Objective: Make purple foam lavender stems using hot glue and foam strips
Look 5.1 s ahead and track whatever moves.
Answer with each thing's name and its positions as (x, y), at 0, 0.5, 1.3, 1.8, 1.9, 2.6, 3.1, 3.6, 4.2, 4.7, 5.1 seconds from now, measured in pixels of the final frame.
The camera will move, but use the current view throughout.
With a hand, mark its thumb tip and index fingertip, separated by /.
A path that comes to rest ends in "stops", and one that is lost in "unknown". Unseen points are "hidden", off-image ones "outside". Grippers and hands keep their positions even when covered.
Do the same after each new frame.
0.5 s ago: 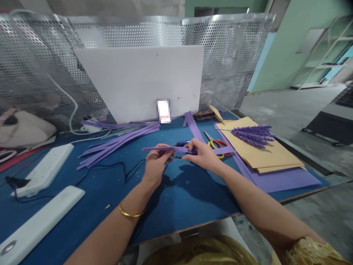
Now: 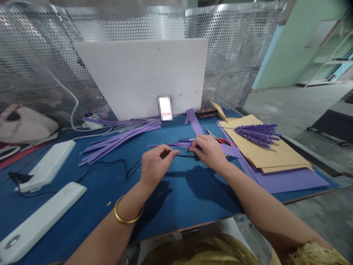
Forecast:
long purple foam strip: (185, 146) (184, 151) (184, 152) (184, 152) stops
left hand: (178, 149)/(173, 153) (175, 155)/(177, 156) (181, 156)/(181, 158) (181, 154)/(182, 155) (181, 154)/(182, 154) (180, 156)/(182, 158) (180, 156)/(182, 157) (181, 157)/(184, 157) (182, 157)/(183, 158) stops
right hand: (190, 147)/(194, 150) (186, 154)/(191, 153) (187, 151)/(194, 154) (186, 152)/(193, 156) (186, 151)/(193, 156) (184, 154)/(191, 157) (186, 154)/(190, 157) (185, 156)/(190, 158) (185, 157)/(188, 159) (185, 157)/(188, 160) (188, 154)/(189, 158)

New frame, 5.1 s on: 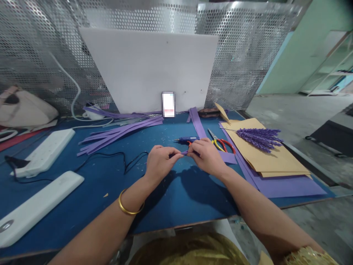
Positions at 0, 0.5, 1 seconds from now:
long purple foam strip: (185, 153) (185, 151) (185, 144)
left hand: (181, 154)/(181, 157) (179, 152)/(179, 155) (173, 146)/(174, 147)
right hand: (188, 152)/(190, 157) (191, 149)/(193, 154) (196, 141)/(197, 147)

